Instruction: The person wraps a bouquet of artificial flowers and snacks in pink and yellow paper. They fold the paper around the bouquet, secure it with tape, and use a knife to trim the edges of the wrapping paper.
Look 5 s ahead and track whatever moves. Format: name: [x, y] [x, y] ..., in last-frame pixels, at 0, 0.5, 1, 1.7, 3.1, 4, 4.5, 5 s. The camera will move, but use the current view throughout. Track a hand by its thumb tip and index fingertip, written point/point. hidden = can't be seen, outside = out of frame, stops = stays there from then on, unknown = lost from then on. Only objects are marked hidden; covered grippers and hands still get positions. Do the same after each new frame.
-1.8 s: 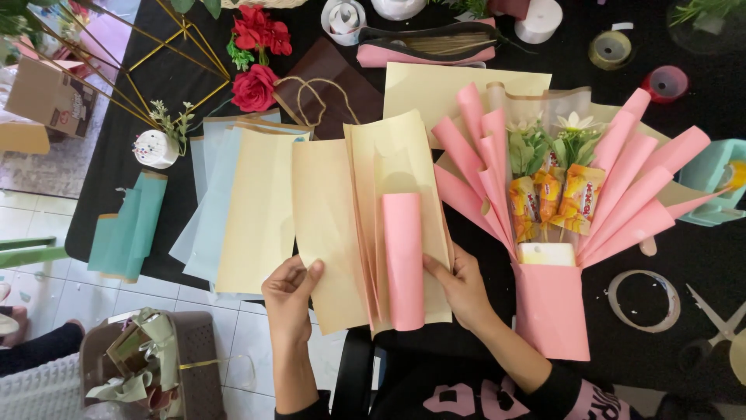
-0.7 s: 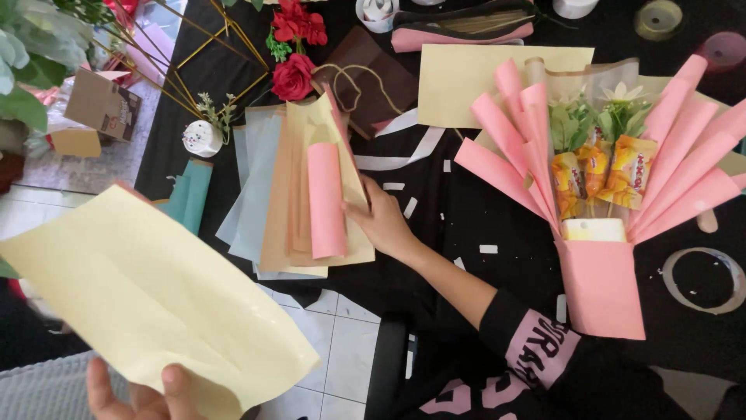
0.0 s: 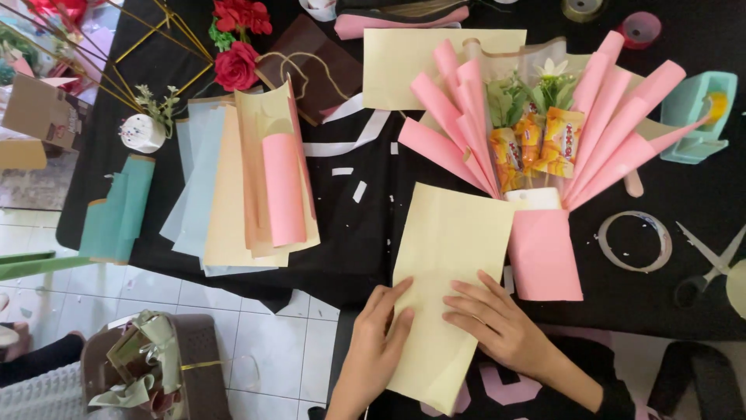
folded pink and yellow paper sheet: [445, 292] [465, 264] [450, 254] [442, 243] [453, 237] [446, 237] [446, 228] [446, 229]
left hand: [410, 310]/[411, 278] [427, 312]/[438, 270] [419, 265]/[410, 288] [410, 251]/[402, 237] [427, 210]/[435, 209] [428, 205]/[432, 203] [415, 203]/[421, 193] [417, 199]/[423, 197]
right hand: [463, 323]/[447, 314] [505, 280]/[482, 271] [484, 274]/[489, 270] [470, 245]/[486, 246] [444, 244]/[443, 206] [436, 312]/[465, 236] [450, 300]/[473, 231] [449, 330]/[430, 274]

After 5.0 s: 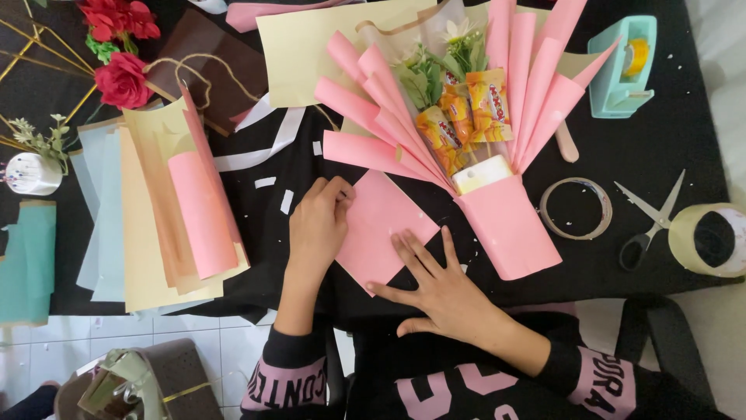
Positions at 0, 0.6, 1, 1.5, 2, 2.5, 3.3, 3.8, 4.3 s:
folded pink and yellow paper sheet: [379, 231] [380, 230] [356, 238] [345, 266] [308, 210] [325, 203] [334, 202] [353, 212] [354, 219]
knife with pink handle: [565, 142] [565, 142] [565, 142] [572, 136] [616, 214] [472, 271] [464, 267] [464, 259] [469, 256]
left hand: [345, 203]/[350, 200] [348, 204]/[351, 189] [313, 224]/[303, 211] [299, 271]/[303, 258] [276, 245]/[275, 226] [292, 240]/[291, 217] [302, 242]/[301, 221] [316, 249]/[313, 227] [312, 266]/[311, 247]
right hand: [394, 339]/[368, 283] [409, 348]/[368, 301] [482, 274]/[491, 238] [572, 152]/[581, 117] [643, 270]/[642, 226] [517, 315]/[505, 272] [505, 309]/[491, 265] [501, 300]/[494, 260] [505, 294]/[503, 258]

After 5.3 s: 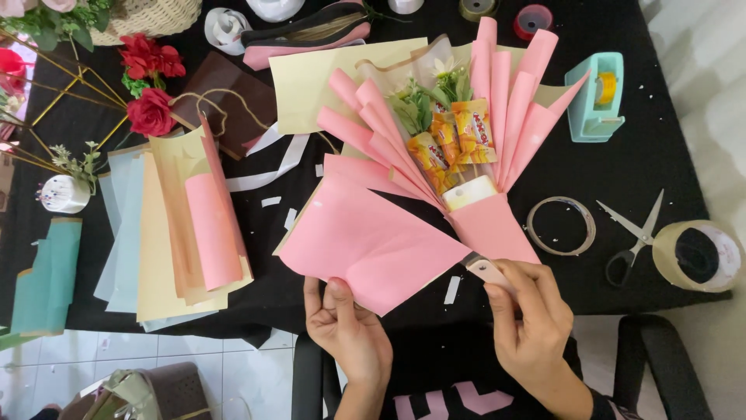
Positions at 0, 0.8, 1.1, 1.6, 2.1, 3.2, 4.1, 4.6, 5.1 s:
folded pink and yellow paper sheet: [366, 243] [318, 232] [335, 236] [341, 243] [338, 245] [339, 246] [380, 263] [381, 271] [379, 274]
knife with pink handle: [473, 262] [455, 293] [504, 273] [496, 285] [499, 284] [501, 287] [463, 277] [480, 278] [506, 279]
left hand: [334, 283]/[312, 262] [297, 267]/[295, 245] [307, 262]/[311, 245] [311, 264]/[313, 247] [309, 266]/[312, 249] [309, 269]/[312, 253] [348, 294]/[354, 279] [341, 299]/[344, 302] [340, 295]/[348, 283]
right hand: [496, 284]/[498, 264] [484, 308]/[474, 285] [534, 284]/[528, 262] [531, 291]/[525, 269] [536, 288]/[530, 270] [537, 289]/[529, 272] [487, 294]/[487, 265] [508, 298]/[507, 268] [536, 297]/[532, 274]

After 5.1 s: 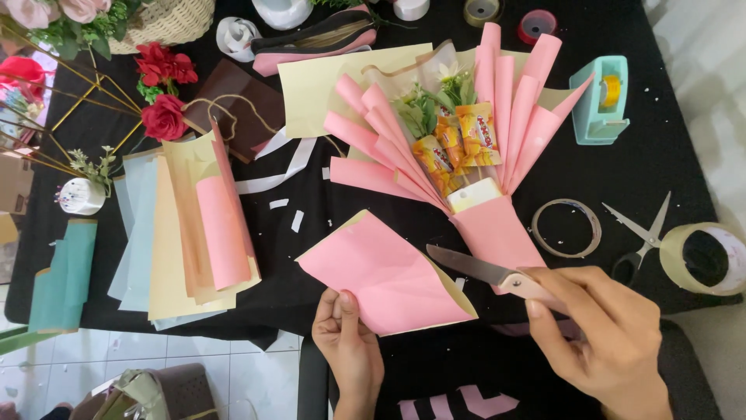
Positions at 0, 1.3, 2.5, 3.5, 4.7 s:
folded pink and yellow paper sheet: [382, 275] [408, 282] [316, 246] [298, 239] [298, 239]
curled pink and yellow paper sheet: [223, 232] [223, 232] [223, 232] [176, 224] [382, 265]
knife with pink handle: [506, 279] [474, 263] [609, 199] [592, 202] [590, 199]
left hand: [344, 295]/[352, 283] [368, 307]/[377, 298] [285, 266]/[288, 264] [166, 248]/[172, 246] [378, 287]/[368, 250]
right hand: [535, 296]/[532, 273] [504, 278]/[502, 254] [620, 218]/[621, 208] [594, 221]/[614, 211] [421, 286]/[409, 250]

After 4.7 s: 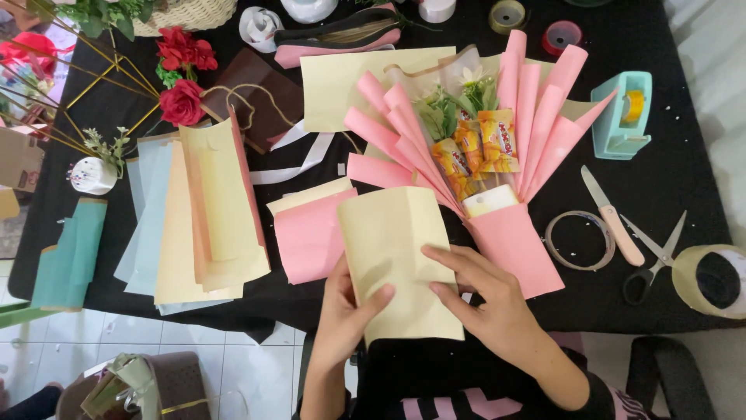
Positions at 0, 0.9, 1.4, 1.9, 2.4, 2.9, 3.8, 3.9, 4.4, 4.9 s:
folded pink and yellow paper sheet: [308, 233] [308, 233] [324, 230] [331, 198] [325, 202] stops
curled pink and yellow paper sheet: [399, 264] [343, 247] [405, 244] [419, 241] [411, 250] stops
yellow and pink paper sheet with sticker: [178, 230] [178, 230] [178, 230] [178, 230] [175, 220] [183, 226] [119, 222] [114, 221] [163, 227] [154, 125]
left hand: [392, 286]/[382, 249] [309, 253]/[287, 233] [324, 277]/[312, 246] [357, 247]/[315, 197] [235, 231]/[216, 214] [190, 250]/[170, 240] [57, 258]/[57, 244] [52, 259]/[53, 247] [143, 247]/[125, 236] [107, 138]/[74, 125]
right hand: [435, 288]/[425, 251] [397, 253]/[384, 224] [436, 246]/[420, 220] [447, 264]/[437, 239] [450, 263]/[432, 243] [458, 259]/[446, 245] [463, 264]/[449, 250] [463, 264]/[449, 251] [459, 263]/[448, 249] [468, 259]/[458, 245]

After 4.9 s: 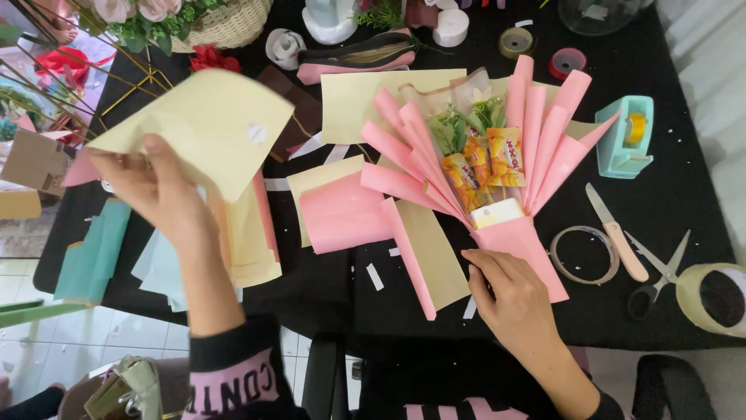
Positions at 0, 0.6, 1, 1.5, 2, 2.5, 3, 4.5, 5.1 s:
yellow and pink paper sheet with sticker: [192, 131] [342, 105] [334, 93] [279, 52] outside [283, 58] [276, 45] outside [319, 56]
plain yellow paper sheet: [371, 100] [371, 100] [371, 100] [354, 89] outside [330, 9] [257, 59] outside outside
left hand: [148, 142]/[122, 129] [345, 128]/[340, 137] [332, 121]/[332, 127] [254, 54]/[217, 69] [255, 0]/[251, 9] [283, 102]/[279, 99] [297, 86]/[292, 76] [255, 2]/outside [270, 95]/[279, 93]
right hand: [475, 268]/[465, 254] [495, 271]/[486, 257] [493, 273]/[485, 259] [480, 277]/[472, 262] [482, 272]/[477, 257] [480, 265]/[474, 249] [481, 265]/[476, 249] [484, 271]/[478, 255] [493, 272]/[487, 259]

